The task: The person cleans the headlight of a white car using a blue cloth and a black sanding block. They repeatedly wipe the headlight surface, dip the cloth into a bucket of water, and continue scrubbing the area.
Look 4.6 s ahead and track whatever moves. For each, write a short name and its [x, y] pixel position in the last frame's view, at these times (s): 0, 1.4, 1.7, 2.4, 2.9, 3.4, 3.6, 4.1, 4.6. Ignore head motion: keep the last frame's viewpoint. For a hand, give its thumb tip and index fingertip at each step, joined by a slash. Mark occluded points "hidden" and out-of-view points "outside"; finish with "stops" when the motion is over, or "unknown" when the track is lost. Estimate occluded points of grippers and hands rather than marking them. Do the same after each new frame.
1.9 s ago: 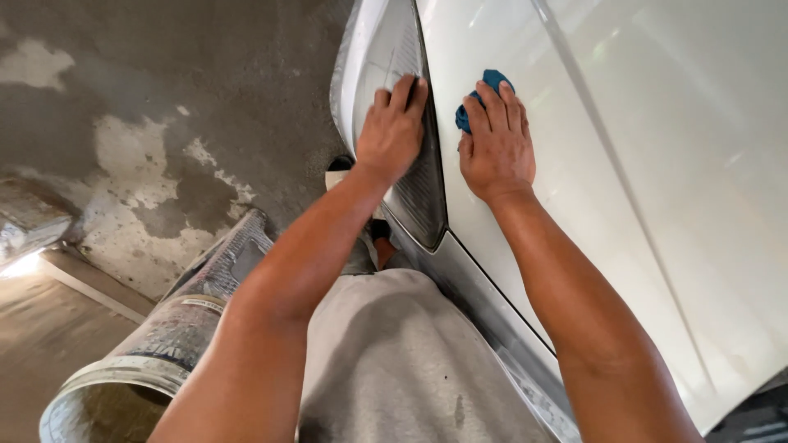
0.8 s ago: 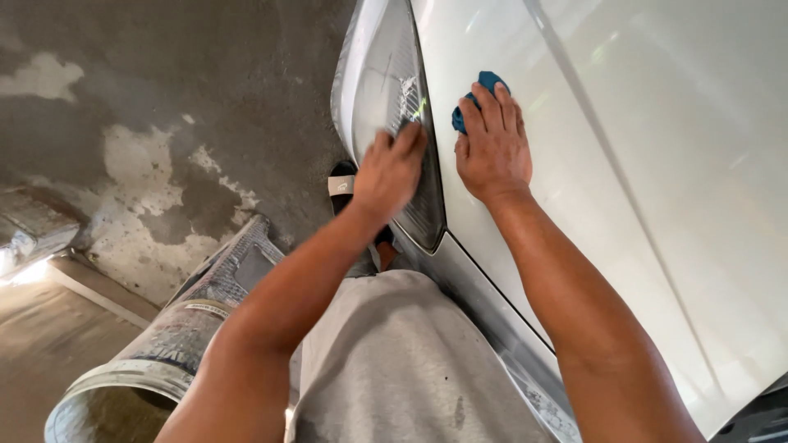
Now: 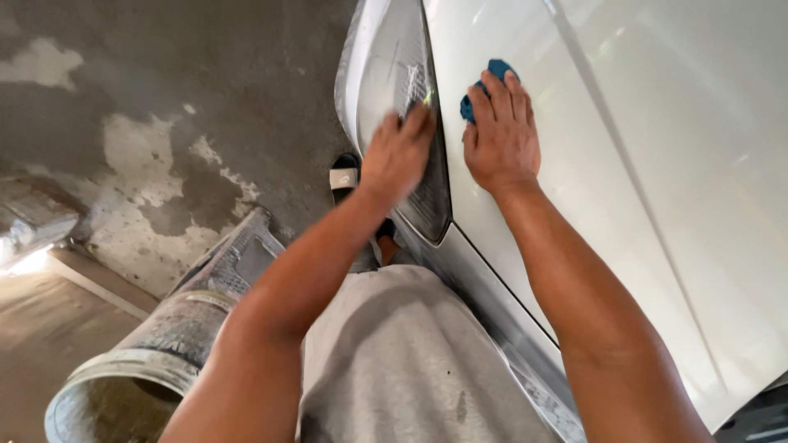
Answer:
blue cloth: [486, 86] [434, 208] [418, 80] [532, 54] [517, 40] stops
black sanding block: [411, 116] [338, 150] [356, 174] [400, 124] [418, 70] [420, 112] [426, 106] [412, 73] [420, 100]
left hand: [415, 151]/[430, 122] [343, 171]/[341, 148] [360, 192]/[358, 171] [406, 149]/[409, 123] [427, 107]/[429, 75] [426, 139]/[431, 107] [431, 136]/[439, 105] [421, 114]/[429, 87] [427, 135]/[432, 105]
right hand: [468, 127]/[470, 89] [433, 246]/[417, 216] [405, 125]/[406, 86] [508, 84]/[517, 49] [495, 73]/[513, 32] stops

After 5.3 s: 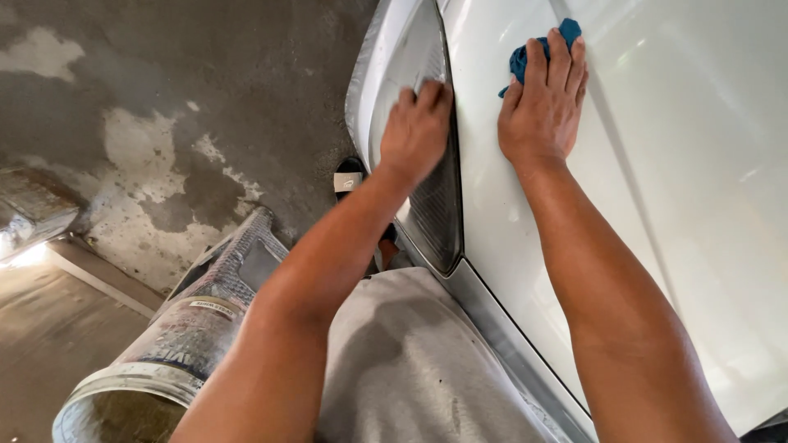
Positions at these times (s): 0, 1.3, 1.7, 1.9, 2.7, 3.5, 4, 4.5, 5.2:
black sanding block: [431, 89] [434, 33] [437, 34] [437, 71] hidden hidden hidden [436, 39] [439, 106]
left hand: [437, 121]/[446, 91] [443, 66]/[446, 39] [443, 67]/[448, 38] [448, 97]/[451, 65] [441, 52]/[442, 29] [438, 77]/[445, 48] [434, 64]/[439, 43] [438, 73]/[445, 42] [436, 128]/[455, 100]
right hand: [513, 83]/[534, 42] [517, 84]/[537, 41] [519, 87]/[539, 44] [518, 90]/[537, 48] [520, 91]/[540, 48] [520, 93]/[541, 51] stops

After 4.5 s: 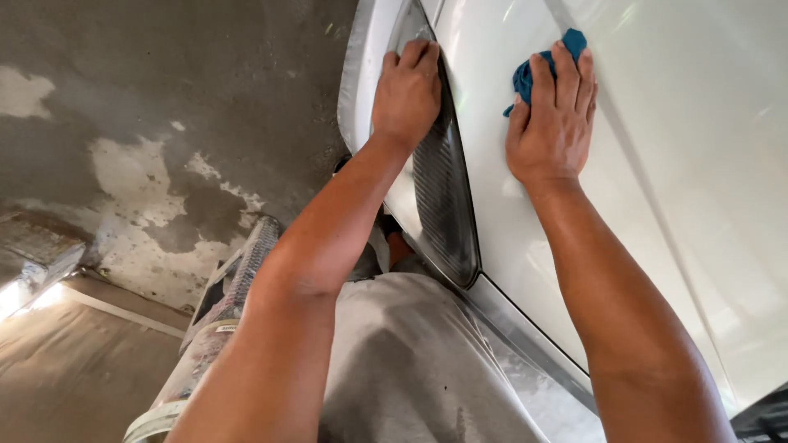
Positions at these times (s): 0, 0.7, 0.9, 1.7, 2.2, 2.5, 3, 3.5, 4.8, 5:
blue cloth: [544, 65] [549, 63] [550, 58] [546, 63] [554, 63] [546, 68] [540, 65] [547, 64] [543, 70] [535, 81]
black sanding block: [426, 48] [437, 119] [426, 54] [425, 59] [426, 62] [426, 63] [426, 66] hidden [432, 69] [422, 149]
left hand: [432, 83]/[436, 50] [436, 141]/[452, 110] [433, 107]/[443, 78] [427, 97]/[436, 66] [442, 119]/[448, 85] [439, 117]/[446, 83] [436, 102]/[441, 67] [436, 109]/[440, 76] [439, 105]/[443, 72] [427, 170]/[434, 145]
right hand: [522, 100]/[540, 59] [527, 97]/[543, 54] [526, 101]/[544, 57] [523, 101]/[541, 58] [525, 103]/[543, 58] [521, 105]/[538, 59] [518, 105]/[537, 58] [519, 105]/[535, 60] [520, 108]/[536, 65] [500, 121]/[513, 79]

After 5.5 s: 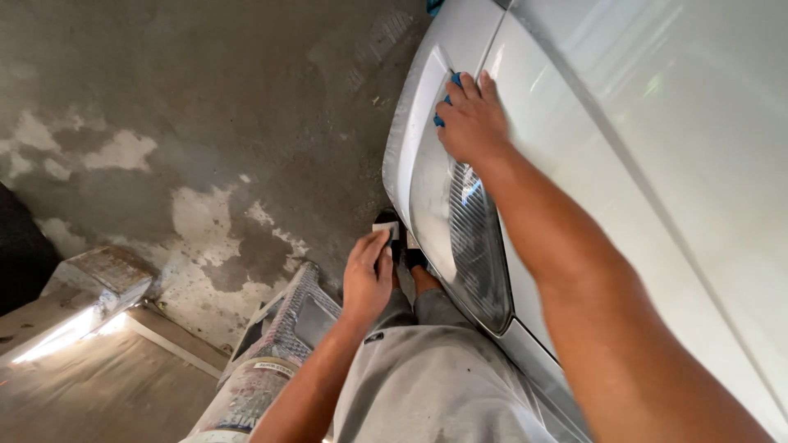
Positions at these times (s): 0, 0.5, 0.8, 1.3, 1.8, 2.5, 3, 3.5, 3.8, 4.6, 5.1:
blue cloth: [451, 96] [442, 230] [465, 124] [504, 260] [544, 166] [547, 148] [545, 155] [541, 155] [541, 154] [537, 155] [535, 121]
black sanding block: [382, 245] [381, 236] [411, 217] [443, 193] [469, 116] [484, 155] [477, 135] [477, 127] [488, 184] [480, 188] [478, 168]
left hand: [387, 250]/[387, 231] [387, 235]/[386, 219] [413, 227]/[412, 209] [442, 205]/[444, 184] [475, 147]/[480, 121] [489, 178]/[494, 151] [482, 162]/[487, 135] [482, 162]/[488, 135] [492, 206]/[500, 181] [485, 204]/[490, 178] [485, 187]/[488, 160]
right hand: [439, 134]/[439, 113] [457, 263]/[440, 242] [460, 168]/[455, 138] [507, 294]/[493, 270] [532, 204]/[518, 181] [530, 189]/[521, 165] [529, 192]/[520, 168] [528, 194]/[518, 169] [526, 193]/[518, 169] [527, 187]/[517, 165] [523, 159]/[515, 135]

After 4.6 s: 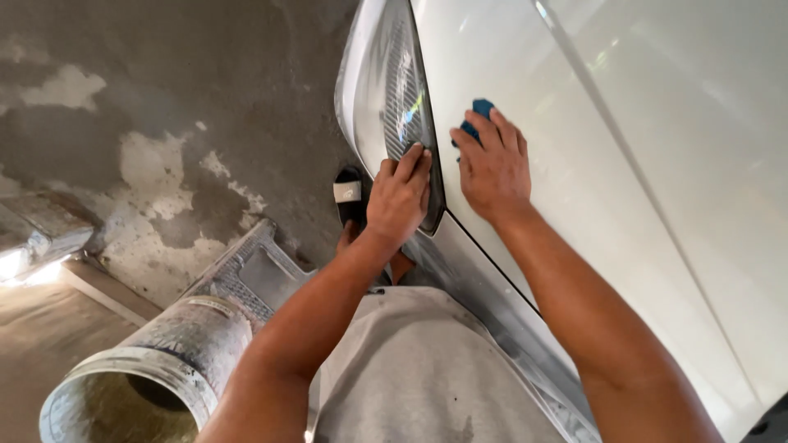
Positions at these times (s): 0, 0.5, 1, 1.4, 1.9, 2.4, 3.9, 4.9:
blue cloth: [475, 121] [474, 84] [475, 86] [476, 86] [476, 87] [479, 92] [469, 85] [395, 195]
black sanding block: [417, 154] [416, 131] [418, 112] [417, 105] [419, 103] [419, 98] [422, 189] [295, 250]
left hand: [422, 172]/[428, 143] [422, 152]/[426, 124] [422, 129]/[424, 101] [421, 124]/[425, 94] [422, 123]/[427, 94] [421, 119]/[428, 88] [422, 210]/[433, 181] [300, 263]/[296, 244]
right hand: [464, 155]/[455, 130] [462, 125]/[454, 99] [463, 126]/[456, 96] [463, 126]/[456, 96] [464, 128]/[456, 98] [464, 131]/[457, 102] [459, 123]/[453, 96] [407, 221]/[386, 195]

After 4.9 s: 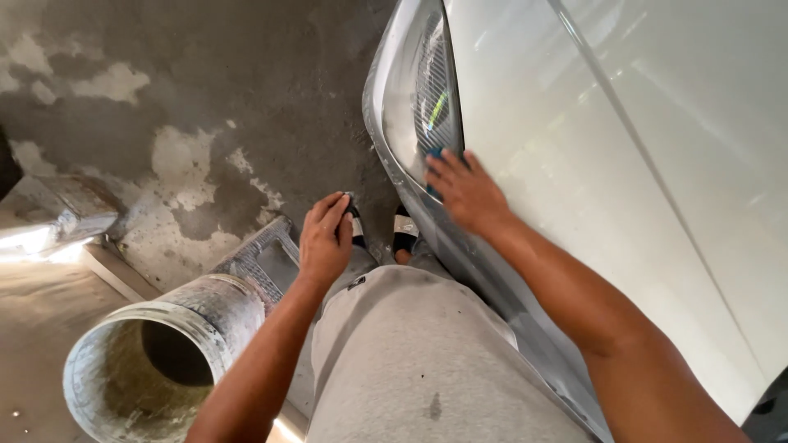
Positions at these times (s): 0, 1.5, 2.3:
blue cloth: [436, 170] [444, 63] [385, 152]
black sanding block: [345, 203] [378, 108] [366, 130]
left hand: [348, 216]/[346, 198] [376, 122]/[379, 100] [362, 135]/[374, 120]
right hand: [446, 194]/[428, 170] [430, 91]/[438, 62] [369, 182]/[369, 157]

